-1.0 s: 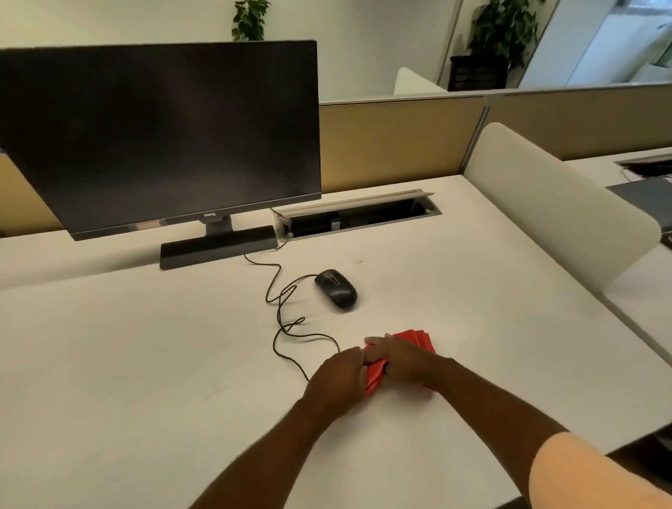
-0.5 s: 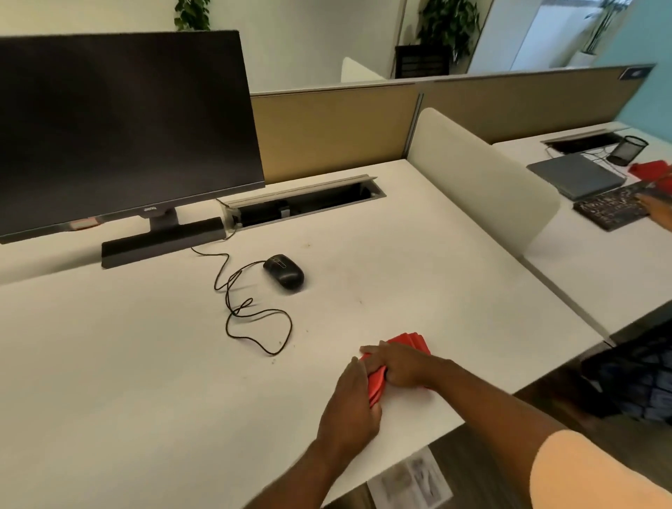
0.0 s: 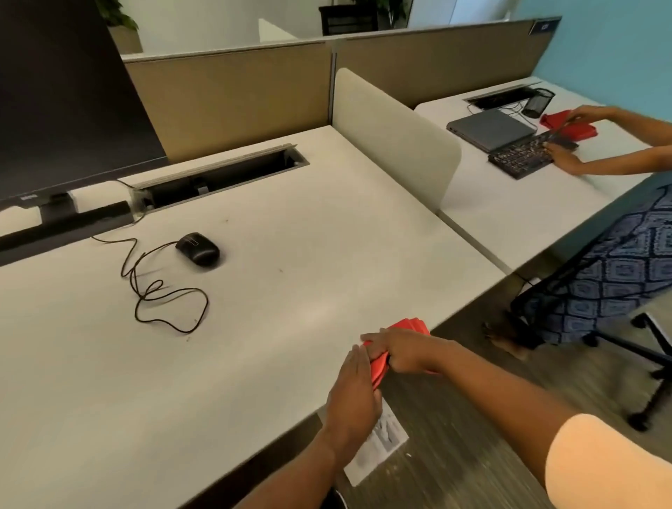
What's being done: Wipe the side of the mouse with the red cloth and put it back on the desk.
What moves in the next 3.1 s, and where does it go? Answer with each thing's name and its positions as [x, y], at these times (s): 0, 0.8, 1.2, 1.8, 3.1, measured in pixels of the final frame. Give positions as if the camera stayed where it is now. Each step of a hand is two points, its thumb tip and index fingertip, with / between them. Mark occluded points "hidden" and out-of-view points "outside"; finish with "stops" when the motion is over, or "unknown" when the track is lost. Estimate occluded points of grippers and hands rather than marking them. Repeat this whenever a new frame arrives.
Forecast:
red cloth: [397, 344] [439, 352] [430, 341] [332, 287] [254, 232]
left hand: [382, 374]/[370, 341] [423, 359]/[411, 325] [408, 328]/[402, 317] [310, 270]/[306, 278] [231, 220]/[228, 222]
right hand: [389, 364]/[359, 365] [439, 344]/[418, 333] [426, 334]/[413, 327] [324, 272]/[323, 271] [246, 218]/[258, 216]

